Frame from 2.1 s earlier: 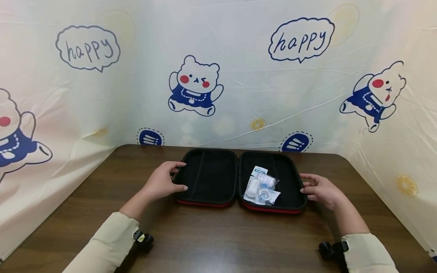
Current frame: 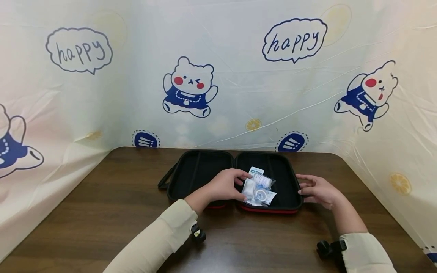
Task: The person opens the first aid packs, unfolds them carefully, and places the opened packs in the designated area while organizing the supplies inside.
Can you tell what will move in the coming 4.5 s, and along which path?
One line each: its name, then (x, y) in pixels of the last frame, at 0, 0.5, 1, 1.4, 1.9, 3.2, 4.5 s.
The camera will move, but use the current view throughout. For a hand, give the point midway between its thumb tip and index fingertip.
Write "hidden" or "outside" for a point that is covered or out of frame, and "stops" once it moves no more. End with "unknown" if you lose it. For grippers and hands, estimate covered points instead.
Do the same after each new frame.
wrapped white bandage roll: (249, 188) (249, 189) (246, 184) (239, 180) (224, 175) (195, 157) (190, 162)
left hand: (244, 189) (245, 192) (238, 185) (229, 178) (212, 176) (182, 153) (180, 158)

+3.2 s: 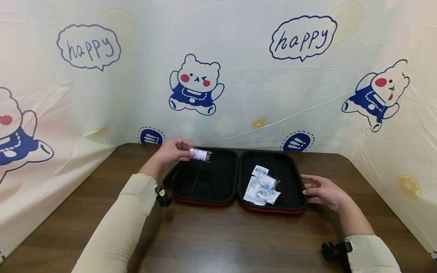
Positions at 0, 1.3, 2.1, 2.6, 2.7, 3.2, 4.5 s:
wrapped white bandage roll: (200, 155) (195, 160) (194, 168) (198, 163) (199, 162) (209, 162) (216, 158)
left hand: (188, 151) (185, 155) (185, 163) (187, 159) (188, 159) (195, 160) (197, 153)

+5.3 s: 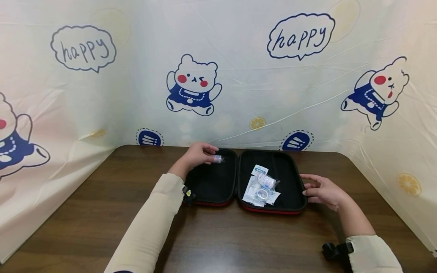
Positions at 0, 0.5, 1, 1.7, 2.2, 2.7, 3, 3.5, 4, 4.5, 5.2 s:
tape roll in clear wrapper: (262, 194) (262, 194) (262, 194) (262, 194) (262, 195) (262, 191) (257, 184) (245, 176) (232, 170) (218, 160) (200, 156)
left hand: (211, 155) (225, 161) (238, 175) (253, 192) (257, 199) (254, 195) (250, 188) (240, 179) (226, 173) (211, 162) (194, 156)

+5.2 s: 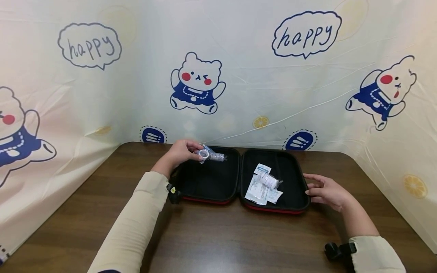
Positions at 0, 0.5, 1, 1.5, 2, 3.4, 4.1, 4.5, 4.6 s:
tape roll in clear wrapper: (203, 154) (196, 156) (194, 160) (199, 163) (204, 166) (208, 169) (211, 171) stops
left hand: (197, 154) (189, 156) (186, 161) (191, 164) (195, 166) (196, 167) (197, 163) stops

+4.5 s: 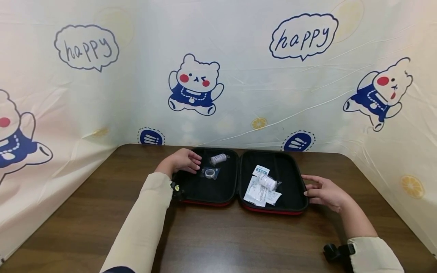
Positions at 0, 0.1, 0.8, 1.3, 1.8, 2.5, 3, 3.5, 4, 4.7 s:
wrapped white bandage roll: (268, 183) (268, 183) (268, 183) (268, 183) (268, 183) (268, 183) (268, 183) (268, 184) (264, 180) (247, 179)
left hand: (193, 164) (194, 164) (202, 163) (214, 163) (232, 167) (250, 169) (256, 175) (255, 181) (252, 178) (235, 176)

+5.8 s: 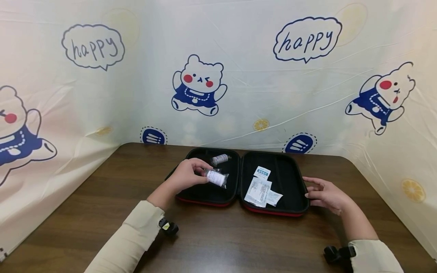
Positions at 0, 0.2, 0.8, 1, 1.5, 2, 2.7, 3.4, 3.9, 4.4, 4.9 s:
wrapped white bandage roll: (216, 178) (212, 178) (193, 180) (188, 179) (184, 180) (185, 185) (196, 189) (206, 190) stops
left hand: (204, 175) (199, 175) (180, 176) (175, 176) (172, 178) (172, 184) (183, 188) (189, 186) (189, 186) (184, 184) (172, 179)

